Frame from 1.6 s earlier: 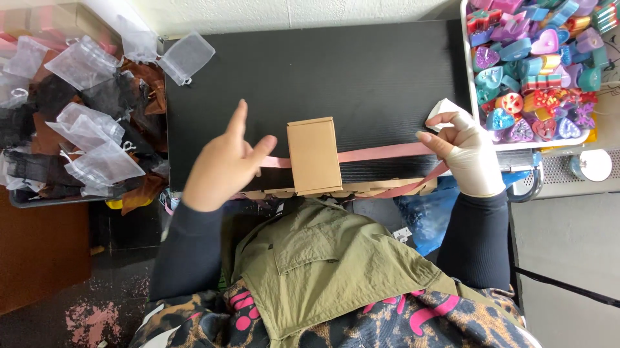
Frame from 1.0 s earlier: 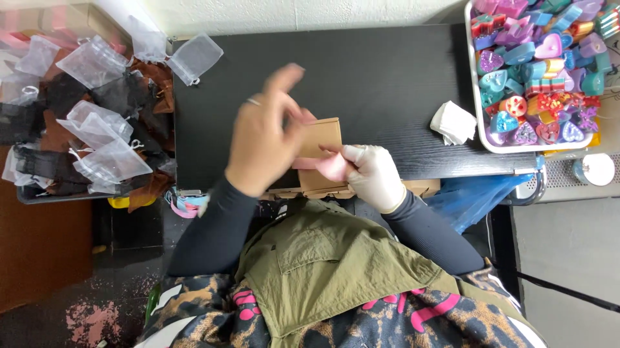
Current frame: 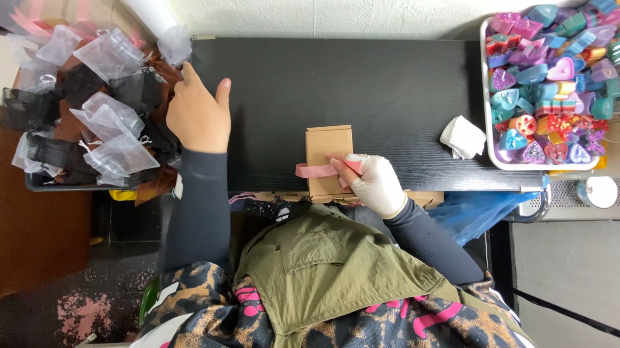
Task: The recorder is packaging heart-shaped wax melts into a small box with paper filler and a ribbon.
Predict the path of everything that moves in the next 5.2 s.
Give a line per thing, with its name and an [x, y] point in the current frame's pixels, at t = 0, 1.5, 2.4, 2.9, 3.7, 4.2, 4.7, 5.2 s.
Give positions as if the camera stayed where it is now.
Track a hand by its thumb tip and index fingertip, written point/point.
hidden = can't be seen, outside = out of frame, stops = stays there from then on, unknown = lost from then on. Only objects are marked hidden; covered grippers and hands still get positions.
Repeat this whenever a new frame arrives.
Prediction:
small brown cardboard box: [330, 162] [333, 160] [337, 160] [342, 163] [357, 170] [360, 170] [365, 180] [390, 188]
pink satin ribbon: [327, 170] [386, 160] [338, 176] [335, 168] [347, 167] [356, 166] [359, 176] [385, 185]
white organza pouch: [174, 45] [200, 45] stops
left hand: [226, 83]/[182, 65] [341, 201]/[360, 156] [356, 170]/[363, 159] [349, 159]/[343, 121] [338, 160]/[344, 132] [339, 160]/[344, 136] [336, 171]/[350, 145] [328, 171]/[339, 160]
right hand: [334, 163]/[331, 169] [472, 165]/[473, 126] [335, 184]/[338, 168] [351, 148]/[357, 119] [377, 146]/[381, 132] [384, 183]/[399, 194] [389, 193]/[386, 204] [426, 197]/[426, 211]

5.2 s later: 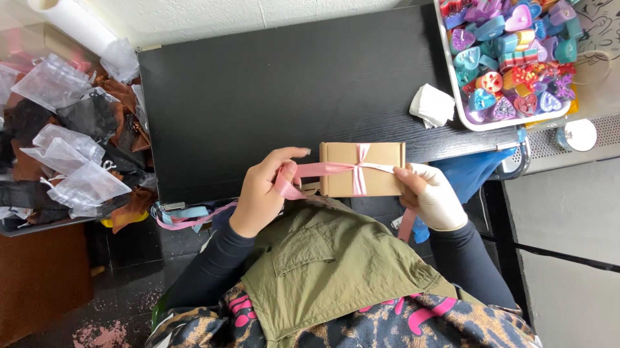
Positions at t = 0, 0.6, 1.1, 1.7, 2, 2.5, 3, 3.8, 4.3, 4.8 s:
small brown cardboard box: [362, 169] [393, 132] [339, 163] [324, 154] [323, 149] [324, 154] [324, 153] [323, 151] stops
pink satin ribbon: [356, 167] [368, 137] [336, 165] [321, 156] [319, 146] [322, 146] [339, 146] [332, 151] [319, 149] [304, 142]
left hand: [293, 164]/[303, 151] [336, 196]/[346, 197] [296, 170]/[303, 152] [315, 162]/[290, 123] [314, 154]/[275, 114] [320, 156]/[287, 122] [350, 173]/[350, 170] [324, 153]/[323, 152] [284, 136]/[276, 138] [211, 84]/[180, 67]
right hand: [401, 170]/[403, 185] [409, 145]/[367, 133] [381, 163]/[366, 168] [359, 151]/[377, 157] [353, 138]/[372, 148] [353, 122]/[349, 146] [354, 123]/[338, 143] [356, 135]/[383, 138] [338, 151]/[372, 148] [340, 148]/[370, 147]

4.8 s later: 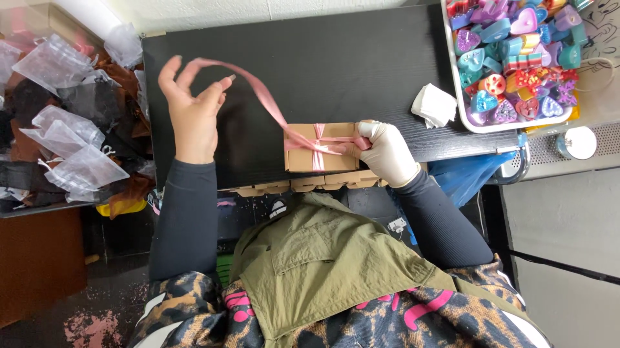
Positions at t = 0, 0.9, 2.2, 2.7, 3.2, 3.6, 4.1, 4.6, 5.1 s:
small brown cardboard box: [321, 147] [320, 149] [322, 149] [323, 158] [330, 159] [332, 159] [331, 151] stops
pink satin ribbon: [305, 141] [317, 143] [321, 141] [316, 135] [327, 143] [331, 147] [328, 141] [327, 139] [329, 144]
left hand: [213, 78]/[182, 60] [311, 144]/[308, 133] [321, 146]/[310, 139] [328, 151]/[310, 151] [331, 149]/[320, 148] [336, 151]/[324, 148] [330, 145]/[320, 144] [327, 143]/[318, 146] [329, 147]/[323, 148]
right hand: [340, 148]/[371, 148] [342, 147]/[366, 155] [359, 141]/[391, 150] [321, 112]/[351, 120] [350, 149]/[393, 104] [336, 163]/[338, 149] [330, 152]/[334, 141] [330, 153]/[333, 145] [337, 162]/[338, 147]

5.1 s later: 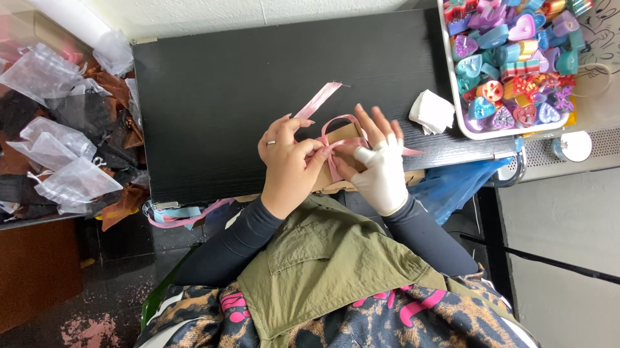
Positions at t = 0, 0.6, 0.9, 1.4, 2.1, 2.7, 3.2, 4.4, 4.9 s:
small brown cardboard box: [332, 157] [333, 156] [330, 156] [334, 163] [329, 150] [330, 151] [322, 149] [325, 155] [325, 155]
left hand: [329, 151]/[323, 151] [329, 149]/[324, 149] [325, 148]/[319, 149] [332, 153]/[324, 156] [327, 146]/[323, 141] [329, 181]/[315, 127] [294, 152]/[322, 103] [287, 157]/[276, 166] [297, 189]/[308, 177]
right hand: [336, 165]/[337, 150] [343, 154]/[343, 147] [343, 167]/[345, 161] [345, 182]/[349, 167] [335, 160]/[350, 155] [433, 239]/[440, 226] [350, 172]/[360, 168] [360, 149]/[361, 136] [358, 163]/[337, 154]

